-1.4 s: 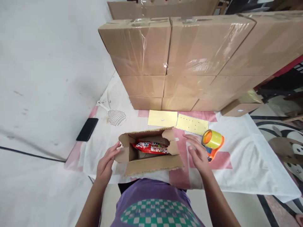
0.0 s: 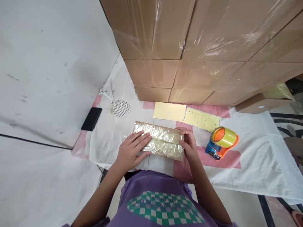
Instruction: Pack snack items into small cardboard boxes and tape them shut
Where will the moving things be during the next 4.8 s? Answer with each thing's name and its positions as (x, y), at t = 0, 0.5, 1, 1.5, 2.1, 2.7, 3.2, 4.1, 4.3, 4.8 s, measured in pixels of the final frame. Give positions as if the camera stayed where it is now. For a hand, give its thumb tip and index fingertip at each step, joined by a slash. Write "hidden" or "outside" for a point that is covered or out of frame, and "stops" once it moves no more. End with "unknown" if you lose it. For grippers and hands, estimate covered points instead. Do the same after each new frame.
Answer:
orange and blue tape dispenser with yellow roll: (222, 143) (222, 143) (222, 143) (219, 149) (224, 153) (219, 151) (217, 152) (226, 153) (226, 152) (225, 154)
left hand: (148, 150)/(152, 138) (153, 152)/(156, 139) (152, 152)/(157, 140) (155, 148)/(159, 140) (178, 170)/(183, 175) (207, 157)/(209, 149) (210, 159)/(207, 163) (204, 179)/(194, 185) (201, 178)/(199, 183) (203, 184)/(204, 177)
right hand: (179, 140)/(181, 135) (179, 139)/(179, 135) (235, 149)/(247, 146) (217, 143)/(214, 140) (225, 145)/(218, 140) (222, 143)/(212, 142) (221, 145)/(212, 148) (245, 147)/(234, 142) (246, 149)/(234, 142) (245, 150)/(228, 143)

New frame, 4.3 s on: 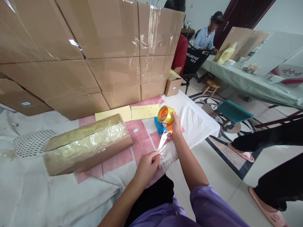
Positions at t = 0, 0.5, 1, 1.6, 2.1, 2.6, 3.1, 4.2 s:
orange and blue tape dispenser with yellow roll: (164, 120) (164, 123) (164, 123) (166, 124) (163, 131) (174, 122) (160, 122) (160, 120)
strip of clear tape: (163, 143) (164, 151) (166, 152) (166, 153) (158, 169) (57, 187) (65, 177) (74, 138)
left hand: (161, 155)/(162, 162) (165, 161)/(165, 154) (167, 161)/(168, 154) (167, 161)/(166, 163) (149, 166)/(151, 171) (37, 201)/(46, 210) (48, 184)/(69, 184) (66, 151)/(63, 142)
right hand: (173, 111)/(168, 112) (173, 112)/(165, 115) (171, 114)/(165, 117) (170, 115)/(167, 117) (182, 121)/(168, 125) (194, 122)/(179, 123) (159, 121)/(166, 113) (75, 125)/(78, 128)

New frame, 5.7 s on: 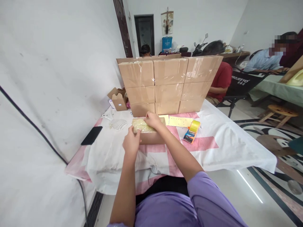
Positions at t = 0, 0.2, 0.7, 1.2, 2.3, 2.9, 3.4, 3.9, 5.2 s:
small cardboard box with taped top: (149, 131) (149, 131) (147, 128) (147, 127) (147, 127) (147, 126) (147, 127) (148, 126) (145, 125)
small white label sticker: hidden hidden hidden hidden (172, 123) (178, 122) (179, 120) (169, 129) (160, 130)
left hand: (140, 130)/(134, 127) (141, 131)/(136, 128) (144, 137)/(144, 132) (143, 138)/(141, 132) (144, 138)/(139, 131) (144, 138)/(141, 131) (144, 138)/(141, 131) (144, 138)/(139, 131) (142, 138)/(136, 132)
right hand: (145, 119)/(146, 118) (144, 118)/(145, 118) (172, 130)/(168, 130) (172, 130)/(171, 131) (171, 121)/(172, 123) (175, 120)/(176, 124) (175, 120)/(176, 117) (168, 130)/(169, 130) (162, 136)/(158, 127)

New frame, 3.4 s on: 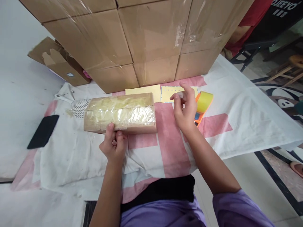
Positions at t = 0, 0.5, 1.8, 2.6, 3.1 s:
small white label sticker: (179, 95) (162, 110) (148, 112) (151, 113) hidden
left hand: (120, 132)/(110, 122) (119, 132)/(109, 122) (117, 132)/(103, 124) (115, 134)/(106, 119) (90, 115)/(92, 116)
right hand: (172, 96)/(173, 90) (160, 112)/(161, 113) (151, 123)/(144, 109) (153, 118)/(147, 107) (147, 129)/(150, 96)

